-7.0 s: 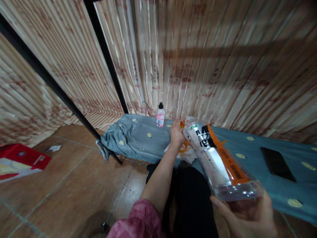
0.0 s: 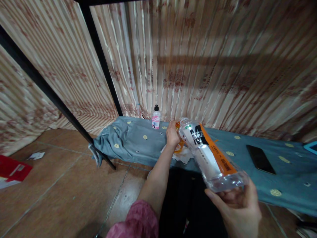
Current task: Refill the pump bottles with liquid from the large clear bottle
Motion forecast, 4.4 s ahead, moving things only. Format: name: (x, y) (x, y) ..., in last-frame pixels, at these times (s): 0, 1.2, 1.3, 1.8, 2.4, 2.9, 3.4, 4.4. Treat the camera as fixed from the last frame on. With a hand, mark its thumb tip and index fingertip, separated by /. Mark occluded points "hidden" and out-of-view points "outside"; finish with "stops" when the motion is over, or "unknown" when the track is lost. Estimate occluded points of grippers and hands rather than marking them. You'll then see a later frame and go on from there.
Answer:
large clear bottle with orange label: (210, 156) (211, 158) (212, 158) (213, 159) (214, 158) (219, 156) (215, 158) (212, 157)
right hand: (205, 187)/(235, 170) (209, 186)/(237, 169) (207, 186)/(236, 168) (208, 189)/(234, 173) (214, 187)/(237, 170) (222, 186)/(239, 166) (213, 184)/(236, 169) (208, 189)/(235, 170)

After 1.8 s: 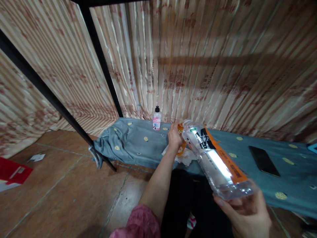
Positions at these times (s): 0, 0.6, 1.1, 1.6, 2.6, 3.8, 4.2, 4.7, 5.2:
large clear bottle with orange label: (216, 162) (218, 161) (223, 160) (219, 162) (216, 161) stops
right hand: (212, 194)/(238, 177) (218, 192)/(242, 174) (226, 191)/(244, 170) (217, 189)/(241, 173) (212, 194)/(240, 174) (211, 193)/(239, 173) stops

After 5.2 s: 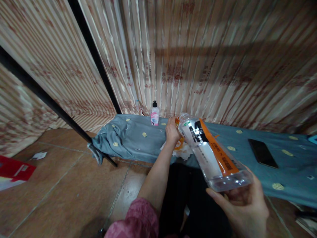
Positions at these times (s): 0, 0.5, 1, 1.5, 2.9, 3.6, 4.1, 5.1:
right hand: (205, 186)/(236, 166) (206, 186)/(236, 166) (205, 187)/(236, 167) (206, 186)/(237, 166) (206, 185)/(237, 166) (206, 185)/(238, 166) (206, 185)/(242, 162) (206, 186)/(239, 170)

